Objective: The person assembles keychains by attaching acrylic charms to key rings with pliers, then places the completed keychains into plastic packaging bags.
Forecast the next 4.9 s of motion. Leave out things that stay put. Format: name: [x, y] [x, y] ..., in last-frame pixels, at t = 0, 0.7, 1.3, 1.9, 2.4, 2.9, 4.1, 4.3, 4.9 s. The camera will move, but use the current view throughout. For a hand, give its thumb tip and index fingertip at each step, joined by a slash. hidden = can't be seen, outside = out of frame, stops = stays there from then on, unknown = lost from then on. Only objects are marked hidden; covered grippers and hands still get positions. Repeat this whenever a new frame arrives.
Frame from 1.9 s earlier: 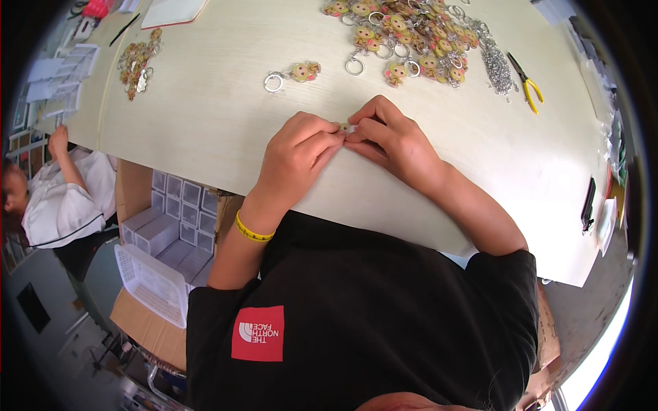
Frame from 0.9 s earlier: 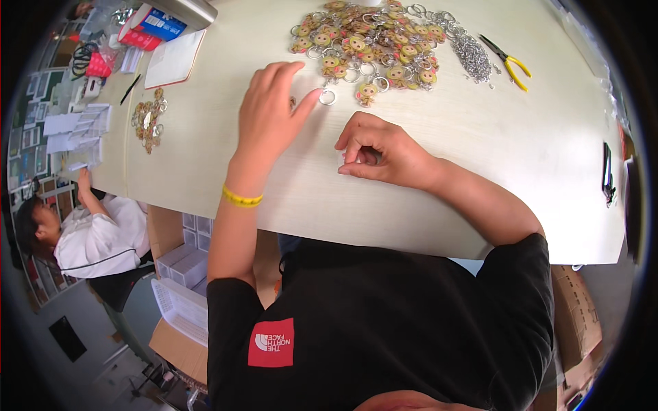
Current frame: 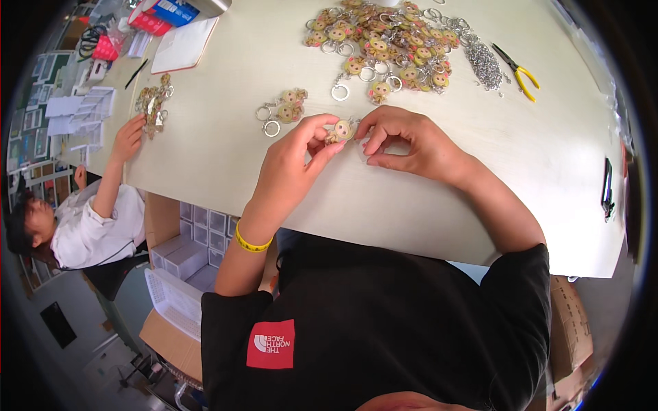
small white sticker with red print: [364, 149] [360, 163] [361, 150] [362, 134] [349, 166] [341, 158] [358, 122] [347, 139] [347, 140]
cartoon charm keychain: [340, 130] [341, 159] [341, 156] [339, 155] [330, 162] [332, 160] hidden hidden hidden
cartoon charm keychain: [355, 66] [355, 66] [355, 66] [355, 66] [355, 66] [355, 66] [355, 66] [355, 66] [325, 57]
left hand: [336, 149]/[334, 123] [336, 175]/[332, 167] [337, 173]/[334, 164] [339, 168]/[333, 157] [321, 173]/[321, 161] [325, 175]/[323, 168] [307, 121]/[296, 84] [310, 85]/[297, 51] [321, 70]/[320, 65]
right hand: [377, 162]/[377, 155] [369, 178]/[363, 176] [365, 166]/[366, 162] [367, 147]/[368, 143] [354, 182]/[351, 177] [345, 173]/[345, 169] [360, 131]/[365, 124] [348, 150]/[355, 143] [351, 156]/[355, 147]

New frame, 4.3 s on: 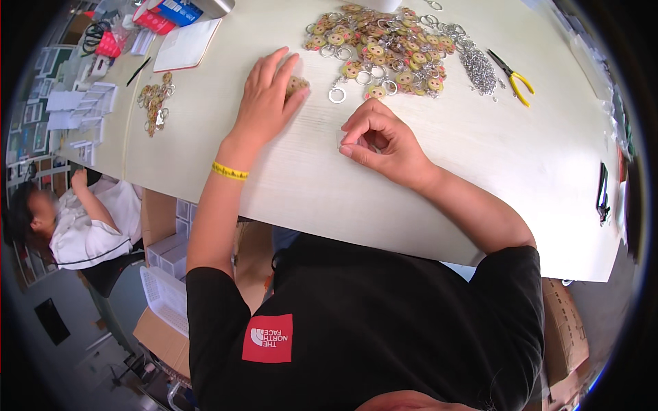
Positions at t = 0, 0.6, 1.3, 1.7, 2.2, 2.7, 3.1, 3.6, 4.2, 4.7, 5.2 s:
small white sticker with red print: [342, 142] [343, 143] [348, 154] [346, 155] [347, 152] [348, 151] [353, 130] [349, 151] [356, 162] [352, 156] [353, 140]
cartoon charm keychain: [353, 70] [324, 63] [333, 152] [332, 152] [333, 153] [334, 152] [335, 153] stops
left hand: [309, 90]/[297, 56] [319, 75]/[319, 71] [326, 165]/[325, 153] [327, 162]/[325, 160] [326, 161]/[324, 161] [328, 161]/[324, 162] [327, 164]/[324, 161] [325, 165]/[325, 153] [330, 171]/[331, 161] stops
right hand: [344, 153]/[350, 145] [346, 158]/[350, 150] [354, 171]/[353, 167] [353, 170]/[349, 164] [353, 169]/[351, 165] [354, 168]/[351, 164] [351, 146]/[354, 140] [356, 166]/[354, 162] [362, 179]/[361, 176] [356, 171]/[356, 167] [356, 156]/[359, 150]

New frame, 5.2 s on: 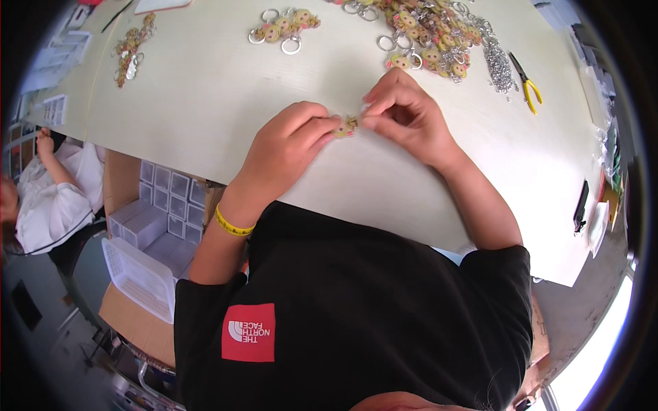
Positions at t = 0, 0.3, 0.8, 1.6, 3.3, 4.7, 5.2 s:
small white sticker with red print: [365, 109] [367, 107] [366, 110] [365, 114] [380, 99] [354, 122] [354, 120]
cartoon charm keychain: [345, 126] [288, 47] [283, 44] [273, 40] stops
cartoon charm keychain: hidden outside outside [348, 124] [347, 116] stops
left hand: [327, 136]/[334, 128] [274, 47]/[283, 39] [355, 3]/outside [334, 137]/[343, 114] [331, 126]/[334, 109] [333, 136]/[336, 129] [333, 133]/[333, 129]
right hand: [365, 127]/[370, 121] [368, 118]/[373, 112] [358, 122]/[363, 115] [368, 132]/[371, 127] [376, 113]/[389, 106] [360, 139]/[366, 133] [359, 136]/[366, 133]

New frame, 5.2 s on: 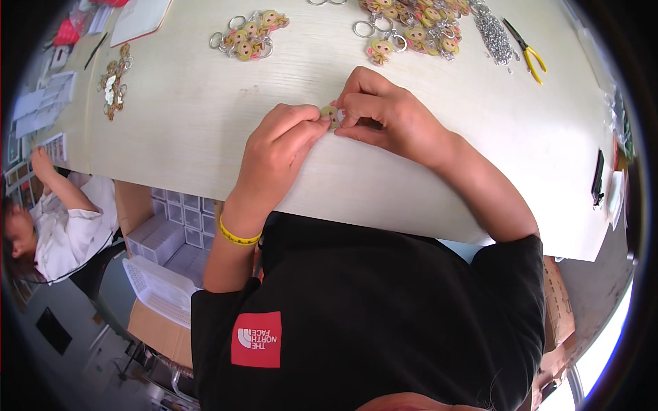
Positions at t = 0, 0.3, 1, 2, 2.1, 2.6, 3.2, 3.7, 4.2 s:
small white sticker with red print: [341, 115] [342, 115] [361, 72] [354, 79] [354, 79] [360, 77] [325, 129] [314, 124] [323, 125]
cartoon charm keychain: [331, 116] [329, 116] [223, 59] hidden hidden hidden hidden hidden hidden
cartoon charm keychain: hidden hidden hidden outside outside [288, 91] [309, 125] [305, 125] [311, 125]
left hand: [322, 132]/[320, 129] [322, 131]/[321, 126] [226, 64]/[227, 55] outside outside [268, 109]/[263, 102] [300, 140]/[300, 131] stops
right hand: [350, 131]/[356, 127] [350, 131]/[356, 127] [362, 77]/[372, 76] [360, 91]/[369, 85] [360, 90]/[369, 84] [363, 90]/[373, 87] [334, 147]/[334, 143] [322, 138]/[320, 134] [327, 141]/[334, 137]

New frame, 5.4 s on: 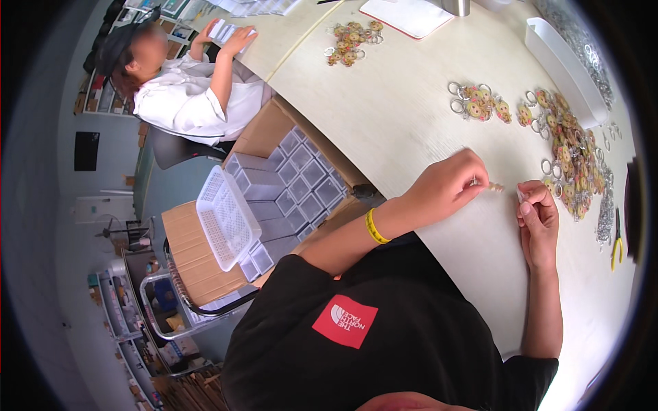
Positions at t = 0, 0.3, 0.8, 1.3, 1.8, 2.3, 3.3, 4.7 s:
small white sticker with red print: [520, 195] [517, 200] [497, 211] [492, 206] [490, 205] [492, 200] [494, 201] [499, 201]
cartoon charm keychain: [493, 186] [486, 194] [481, 194] [482, 199] [484, 199] [485, 195] hidden hidden
cartoon charm keychain: [524, 114] [524, 114] [524, 114] [524, 114] [524, 114] [524, 114] [522, 114] [485, 194]
left hand: [480, 190]/[481, 185] [474, 205]/[474, 201] [465, 202]/[475, 192] [472, 203]/[472, 199] [473, 203]/[471, 199] [472, 202]/[472, 198] [523, 126]/[529, 103] [472, 201]/[485, 184]
right hand: [522, 204]/[527, 204] [516, 211]/[523, 210] [492, 225]/[499, 222] [485, 219]/[490, 214] [483, 216]/[490, 214] [485, 213]/[491, 212] [489, 215]/[498, 213] [496, 214]/[503, 210]

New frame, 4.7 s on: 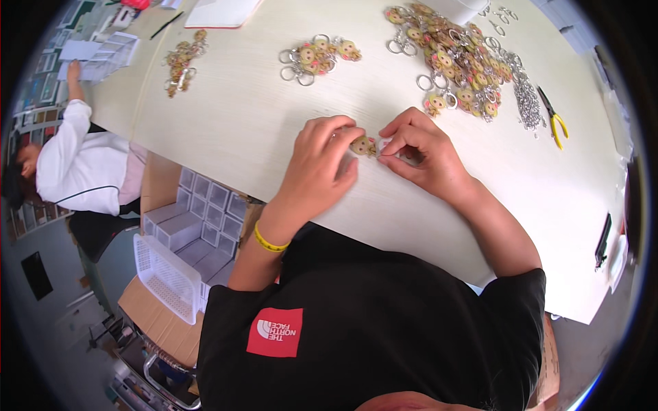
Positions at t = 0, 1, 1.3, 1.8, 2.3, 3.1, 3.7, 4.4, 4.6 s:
small white sticker with red print: [383, 145] [380, 153] [399, 130] [384, 157] [377, 149] [403, 125] [399, 129] [395, 133] [387, 141]
cartoon charm keychain: [363, 146] [363, 150] [367, 151] [365, 147] [359, 146] [363, 131] hidden hidden hidden
cartoon charm keychain: hidden hidden hidden hidden hidden hidden [380, 48] [368, 126] [370, 139]
left hand: [353, 159]/[357, 136] [356, 161]/[359, 154] [353, 157]/[357, 151] [352, 158]/[357, 148] [356, 161]/[358, 153] [343, 142]/[348, 135] [384, 55]/[381, 41] [355, 146]/[358, 128] [353, 147]/[359, 140]
right hand: [387, 159]/[392, 152] [377, 166]/[385, 162] [399, 143]/[404, 137] [383, 177]/[386, 171] [377, 164]/[382, 161] [403, 132]/[408, 128] [369, 168]/[377, 162] [396, 145]/[401, 141] [389, 162]/[391, 156]

